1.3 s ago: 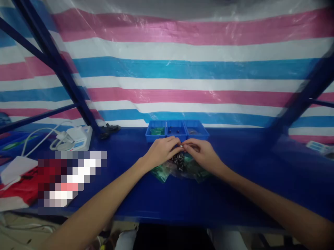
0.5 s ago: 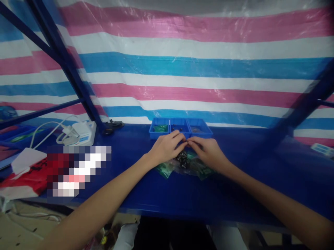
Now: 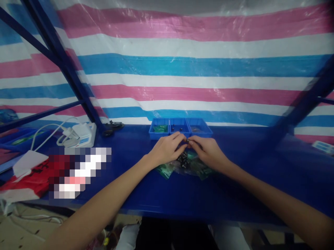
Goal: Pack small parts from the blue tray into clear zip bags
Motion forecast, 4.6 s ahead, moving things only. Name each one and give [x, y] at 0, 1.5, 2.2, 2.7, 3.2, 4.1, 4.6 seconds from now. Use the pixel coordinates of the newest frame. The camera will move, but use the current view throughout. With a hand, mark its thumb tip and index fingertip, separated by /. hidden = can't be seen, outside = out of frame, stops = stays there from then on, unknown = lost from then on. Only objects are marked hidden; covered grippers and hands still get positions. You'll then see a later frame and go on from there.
green zip bag: hidden hidden hidden hidden [157, 158] [159, 155] [163, 141]
left hand: [186, 146]/[185, 143] [186, 144]/[187, 140] [185, 142]/[185, 142] [187, 146]/[184, 145] [171, 134]/[172, 134] [157, 162]/[161, 150] [165, 137]/[164, 134]
right hand: [190, 142]/[186, 145] [191, 141]/[189, 145] [188, 145]/[188, 149] [189, 143]/[188, 144] [188, 125]/[184, 123] [180, 158]/[177, 156] [182, 153]/[178, 138]

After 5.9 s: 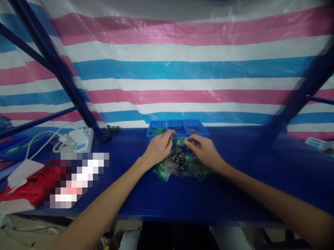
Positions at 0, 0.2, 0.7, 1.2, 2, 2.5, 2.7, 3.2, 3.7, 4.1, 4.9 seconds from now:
green zip bag: [180, 142] [181, 140] [182, 142] [182, 138] [182, 137] [183, 138] [184, 135] [184, 135] [164, 121] [158, 131] [158, 131]
left hand: [172, 139]/[176, 134] [173, 144]/[180, 130] [180, 151]/[183, 134] [180, 146]/[180, 131] [179, 144]/[179, 131] [178, 144]/[182, 137] [179, 143]/[175, 145] [181, 146]/[180, 125] [164, 130]/[167, 123] [158, 130]/[157, 130] [173, 144]/[177, 143]
right hand: [185, 142]/[186, 145] [186, 141]/[189, 146] [185, 141]/[188, 146] [184, 147]/[185, 127] [187, 140]/[188, 143] [186, 140]/[185, 145] [185, 141]/[184, 144] [188, 142]/[187, 140] [187, 144]/[183, 138] [182, 155]/[179, 158] [184, 151]/[183, 154]

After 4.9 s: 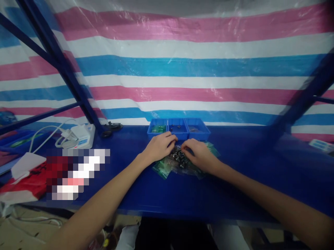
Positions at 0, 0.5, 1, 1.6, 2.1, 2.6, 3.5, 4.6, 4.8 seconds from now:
small black part: [181, 149] [183, 142] [181, 140] [183, 141] [181, 142] [183, 141] [180, 136] hidden hidden
left hand: [174, 142]/[177, 141] [183, 146]/[182, 145] [182, 143]/[179, 143] [182, 144]/[181, 145] [179, 142]/[181, 139] [180, 143]/[182, 142] [178, 139]/[180, 141] [172, 143]/[173, 145] [173, 138]/[173, 142]
right hand: [184, 149]/[183, 152] [186, 142]/[185, 142] [183, 144]/[182, 143] [185, 142]/[183, 143] [183, 144]/[183, 146] [185, 143]/[184, 148] [184, 140]/[183, 140] [182, 149]/[181, 150] [182, 148]/[180, 149]

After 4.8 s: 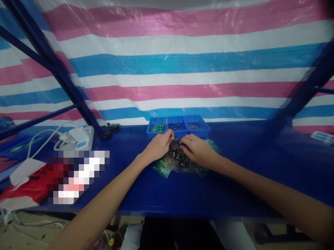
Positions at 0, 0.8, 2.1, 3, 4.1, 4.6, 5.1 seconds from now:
clear zip bag: [175, 142] [179, 137] [179, 137] [182, 139] [183, 138] [179, 136] [197, 120]
left hand: [173, 137]/[173, 140] [175, 141]/[182, 128] [176, 137]/[178, 138] [183, 147]/[180, 138] [180, 142]/[181, 137] [177, 139]/[179, 136] [174, 136]/[176, 129]
right hand: [182, 146]/[180, 147] [186, 136]/[181, 133] [182, 137]/[182, 134] [185, 137]/[188, 145] [187, 129]/[185, 138] [183, 139]/[180, 134] [199, 119]/[200, 118]

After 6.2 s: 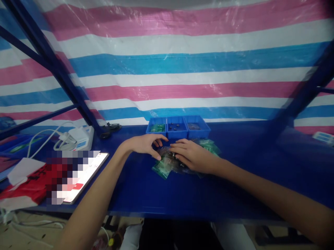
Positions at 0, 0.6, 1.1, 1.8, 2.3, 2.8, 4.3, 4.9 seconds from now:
clear zip bag: [164, 151] [162, 149] [173, 143] [177, 142] stops
left hand: [162, 160]/[169, 142] [163, 149]/[165, 147] [176, 138]/[176, 132] [173, 141]/[176, 140] [174, 142]/[177, 140] [174, 142]/[178, 138] [175, 139]/[179, 131] [177, 139]/[177, 138]
right hand: [177, 156]/[168, 153] [175, 158]/[167, 152] [180, 145]/[177, 142] [182, 143]/[182, 146] [182, 143]/[182, 145] [184, 140]/[182, 142] [182, 140]/[182, 141] [180, 142]/[179, 138]

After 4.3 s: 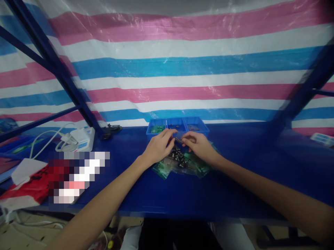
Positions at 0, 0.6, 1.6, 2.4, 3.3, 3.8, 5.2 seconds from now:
left hand: [174, 140]/[178, 132] [176, 140]/[177, 139] [172, 145]/[175, 145] [181, 147]/[178, 143] [181, 145]/[179, 142] [178, 141]/[178, 141] [182, 144]/[179, 146]
right hand: [182, 140]/[181, 141] [179, 142]/[178, 139] [187, 146]/[185, 147] [180, 141]/[180, 140] [180, 140]/[181, 142] [179, 143]/[178, 143] [180, 139]/[182, 140]

